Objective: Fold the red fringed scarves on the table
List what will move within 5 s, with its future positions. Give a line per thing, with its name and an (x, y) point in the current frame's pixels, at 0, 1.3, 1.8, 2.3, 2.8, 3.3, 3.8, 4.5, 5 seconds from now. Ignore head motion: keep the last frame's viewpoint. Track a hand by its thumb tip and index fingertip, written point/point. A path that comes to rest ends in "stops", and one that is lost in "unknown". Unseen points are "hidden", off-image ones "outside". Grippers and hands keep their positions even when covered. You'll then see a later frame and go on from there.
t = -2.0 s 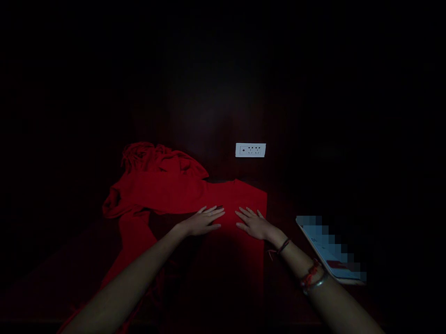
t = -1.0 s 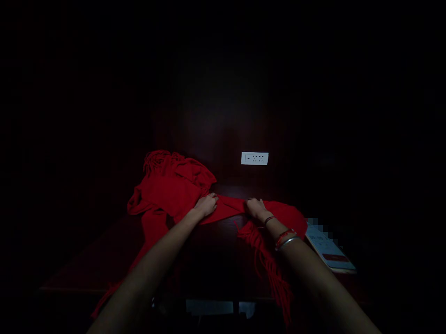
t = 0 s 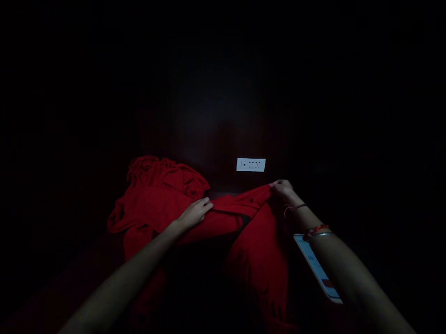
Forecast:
red fringed scarf: (233, 215) (207, 237) (196, 249) (214, 240) (211, 216) (229, 225) (220, 257) (227, 250) (233, 237)
left hand: (204, 209)/(210, 210) (209, 228)/(202, 220) (175, 240)/(175, 246) (184, 222)/(187, 216) (215, 234)/(223, 235) (210, 219)/(208, 204) (223, 238)/(215, 234) (207, 245)/(202, 240) unknown
right hand: (272, 187)/(272, 189) (221, 225)/(224, 213) (214, 224)/(211, 221) unknown

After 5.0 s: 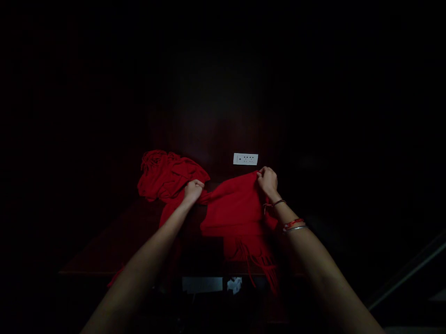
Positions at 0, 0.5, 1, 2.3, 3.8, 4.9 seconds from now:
red fringed scarf: (230, 212) (226, 229) (233, 204) (222, 233) (238, 202) (244, 225)
right hand: (255, 179)/(254, 179) (239, 210)/(240, 205) (258, 172)/(260, 179) (227, 211)/(226, 207) (265, 168)/(261, 169) (254, 182)/(256, 181)

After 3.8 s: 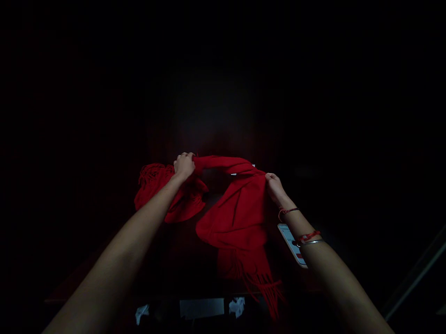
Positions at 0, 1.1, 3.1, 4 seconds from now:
red fringed scarf: (237, 213) (244, 237) (230, 244) (225, 244)
left hand: (197, 163)/(196, 158) (246, 210)/(239, 210) (211, 227)/(206, 227) (205, 214)/(207, 210)
right hand: (261, 177)/(257, 178) (251, 192)/(253, 191) (234, 214)/(234, 207) (219, 217)/(213, 202)

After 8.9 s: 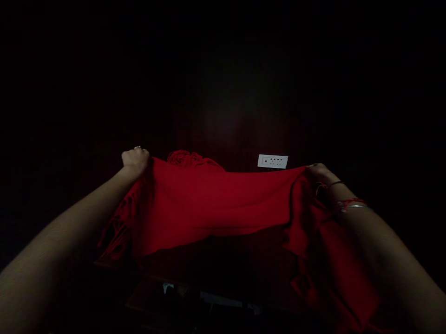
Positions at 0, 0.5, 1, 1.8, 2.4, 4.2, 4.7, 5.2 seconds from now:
red fringed scarf: (244, 204) (244, 214) (234, 223) (239, 229) (229, 239) (192, 219) (183, 221) (186, 219)
left hand: (144, 157)/(143, 156) (134, 202)/(135, 201) (185, 209)/(182, 206) (193, 211)/(196, 213) (179, 204)/(179, 198) (175, 219)/(177, 215) (244, 221)/(244, 213) (208, 197)/(209, 196)
right hand: (305, 166)/(306, 171) (300, 191)/(300, 187) (258, 209)/(257, 205) (208, 217)/(210, 217) (245, 212)/(247, 214) (302, 231)/(298, 232) (273, 214)/(269, 212) (296, 223)/(291, 224)

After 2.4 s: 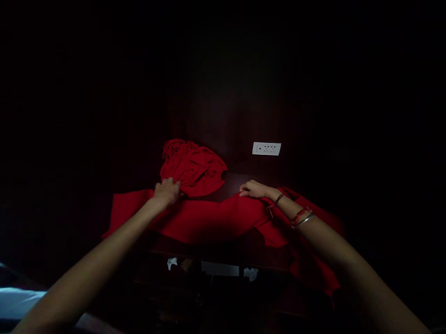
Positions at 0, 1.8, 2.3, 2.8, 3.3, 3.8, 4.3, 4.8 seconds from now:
red fringed scarf: (226, 219) (191, 203) (183, 205) (186, 203) (188, 203) (189, 205) (225, 185) (219, 211)
left hand: (179, 189)/(178, 184) (175, 204)/(176, 200) (240, 204)/(240, 197) (206, 183)/(206, 182) (228, 196)/(228, 198) (231, 202)/(231, 198) (220, 147)/(221, 144) (229, 177)/(232, 173)
right hand: (240, 195)/(242, 196) (292, 208)/(288, 210) (266, 196)/(263, 194) (287, 203)/(283, 204) (270, 191)/(268, 191) (269, 205)/(264, 206) (298, 151)/(294, 152) (274, 182)/(274, 175)

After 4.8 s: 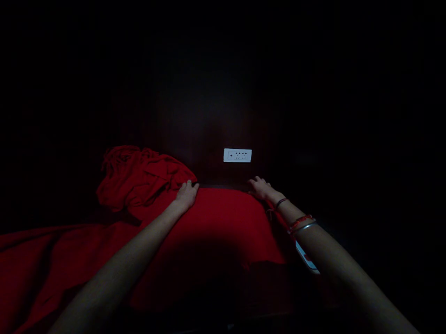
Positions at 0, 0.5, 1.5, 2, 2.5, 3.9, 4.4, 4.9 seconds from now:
red fringed scarf: (185, 237) (169, 232) (162, 240) (175, 247) (180, 236) (162, 229) (178, 216) (152, 221)
left hand: (196, 190)/(200, 185) (207, 229)/(208, 226) (203, 227)/(203, 223) (180, 230)/(183, 218) (95, 232)/(101, 219) (64, 195)/(59, 195) (185, 170)/(187, 175) (121, 189)/(117, 185)
right hand: (249, 191)/(248, 183) (242, 220)/(238, 218) (249, 217)/(245, 216) (267, 205)/(266, 204) (213, 212)/(211, 204) (225, 208)/(229, 212) (236, 209)/(240, 210) (238, 191)/(238, 195)

